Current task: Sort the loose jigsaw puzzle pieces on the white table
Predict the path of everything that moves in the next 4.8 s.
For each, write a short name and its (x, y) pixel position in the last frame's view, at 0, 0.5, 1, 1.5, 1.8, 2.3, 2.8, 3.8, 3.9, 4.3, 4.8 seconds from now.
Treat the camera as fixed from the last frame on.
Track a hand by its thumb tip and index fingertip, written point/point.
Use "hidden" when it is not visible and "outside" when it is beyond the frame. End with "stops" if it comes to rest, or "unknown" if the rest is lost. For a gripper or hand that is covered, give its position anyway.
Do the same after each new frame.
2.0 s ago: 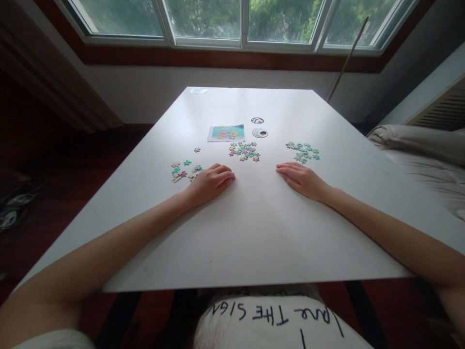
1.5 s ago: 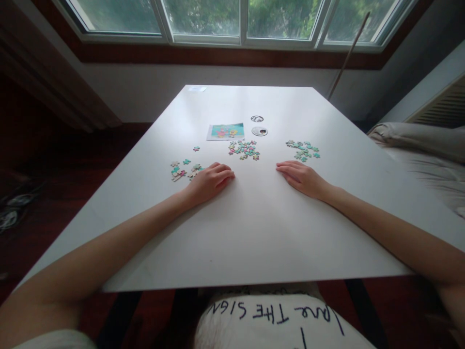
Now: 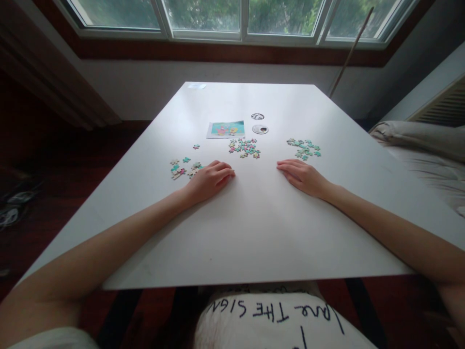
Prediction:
left hand: (230, 176)/(234, 178) (230, 176)/(235, 177) (230, 176)/(234, 177) (229, 175)/(234, 176) (224, 171)/(231, 171) (225, 170)/(234, 166) (228, 173)/(233, 170) (226, 171)/(234, 164) (225, 171)/(234, 164) (230, 174)/(232, 165) (232, 177)/(228, 169)

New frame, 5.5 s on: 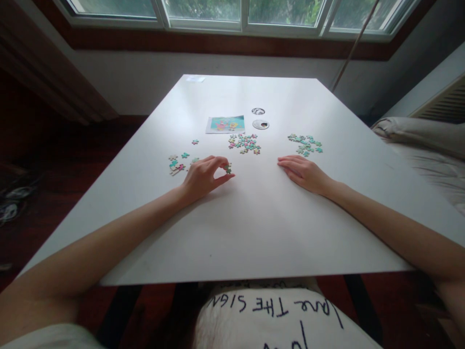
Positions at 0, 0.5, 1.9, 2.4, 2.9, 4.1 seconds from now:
small greenish jigsaw puzzle piece: (228, 171) (230, 173) (240, 184) (240, 183) (250, 184) hidden
left hand: (233, 174)/(227, 167) (234, 178)/(229, 171) (233, 179)/(236, 176) (234, 181)/(242, 178) (240, 196)/(252, 184) unknown
right hand: (287, 171)/(277, 166) (287, 171)/(277, 167) (276, 195)/(262, 188) (275, 196)/(262, 186) (275, 197)/(262, 185) (279, 180)/(273, 181)

